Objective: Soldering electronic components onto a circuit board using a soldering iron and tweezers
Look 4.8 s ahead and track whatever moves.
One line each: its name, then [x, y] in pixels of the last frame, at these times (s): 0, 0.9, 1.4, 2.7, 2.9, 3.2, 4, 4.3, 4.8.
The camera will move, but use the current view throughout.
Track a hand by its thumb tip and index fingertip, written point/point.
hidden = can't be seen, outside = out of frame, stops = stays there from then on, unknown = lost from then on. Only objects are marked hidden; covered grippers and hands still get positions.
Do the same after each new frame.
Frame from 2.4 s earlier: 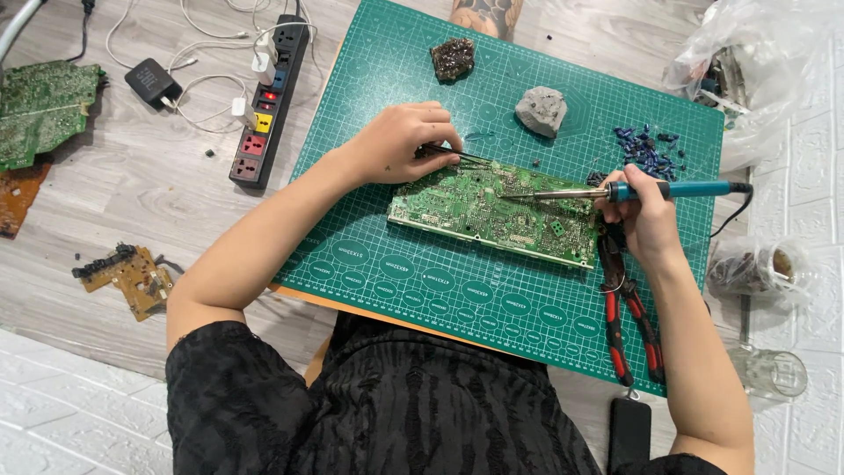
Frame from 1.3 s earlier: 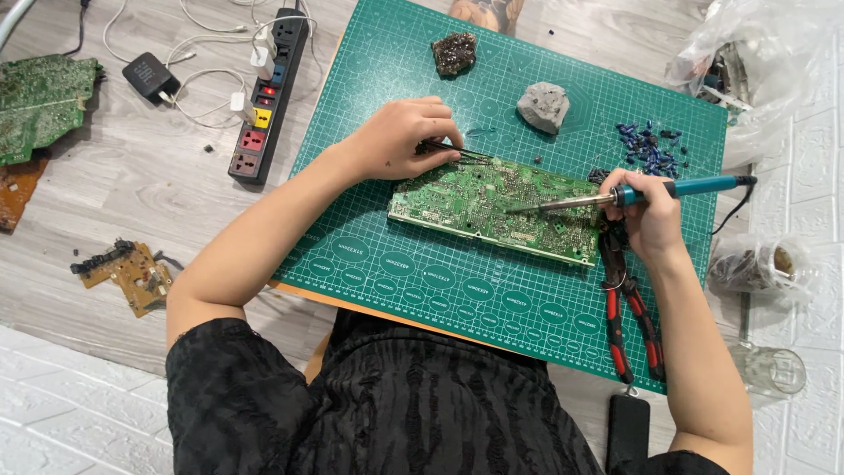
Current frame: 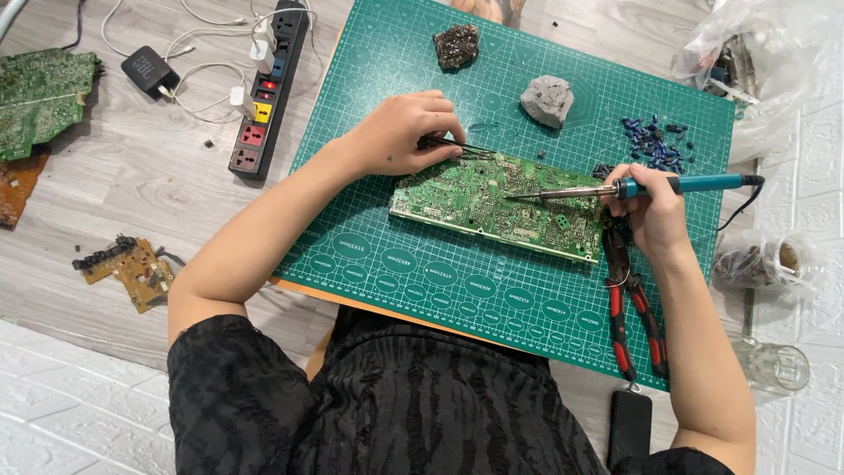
right hand: [638, 166]/[631, 206] [637, 165]/[616, 201] [635, 168]/[608, 183] [636, 165]/[610, 180] [634, 171]/[608, 187] [633, 167]/[607, 182] [637, 167]/[613, 185] [639, 164]/[632, 198] [641, 162]/[631, 198]

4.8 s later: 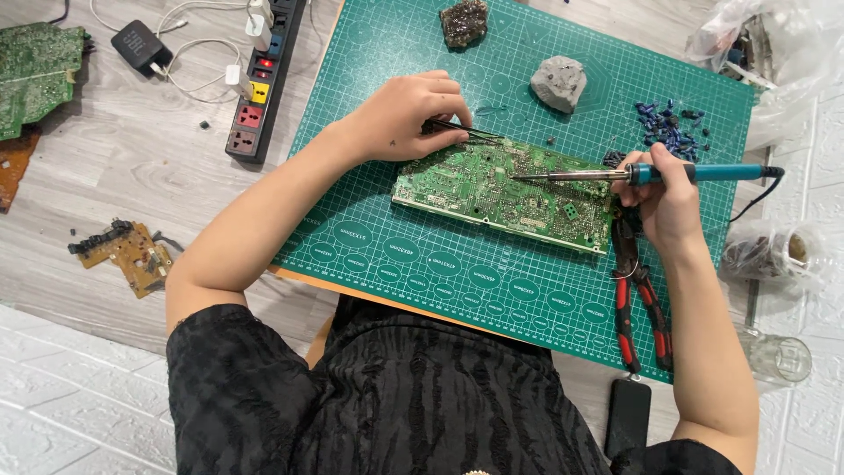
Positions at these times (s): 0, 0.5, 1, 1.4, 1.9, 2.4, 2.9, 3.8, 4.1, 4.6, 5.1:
right hand: [659, 147]/[647, 184] [652, 152]/[634, 182] [655, 150]/[636, 179] [655, 148]/[641, 182] [651, 152]/[629, 173] [651, 149]/[635, 179] [644, 157]/[617, 175] stops

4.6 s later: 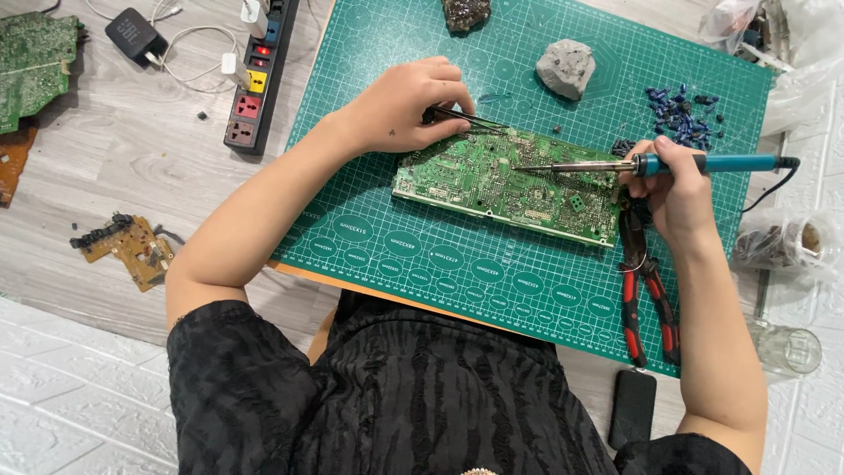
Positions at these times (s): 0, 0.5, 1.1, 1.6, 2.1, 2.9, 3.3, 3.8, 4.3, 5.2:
right hand: [663, 140]/[634, 161] [662, 142]/[633, 160] [661, 141]/[632, 161] [660, 142]/[631, 160] [655, 148]/[627, 162] [658, 149]/[627, 169] [658, 148]/[638, 172] [657, 149]/[631, 171] [657, 149]/[633, 173] [656, 150]/[642, 182]

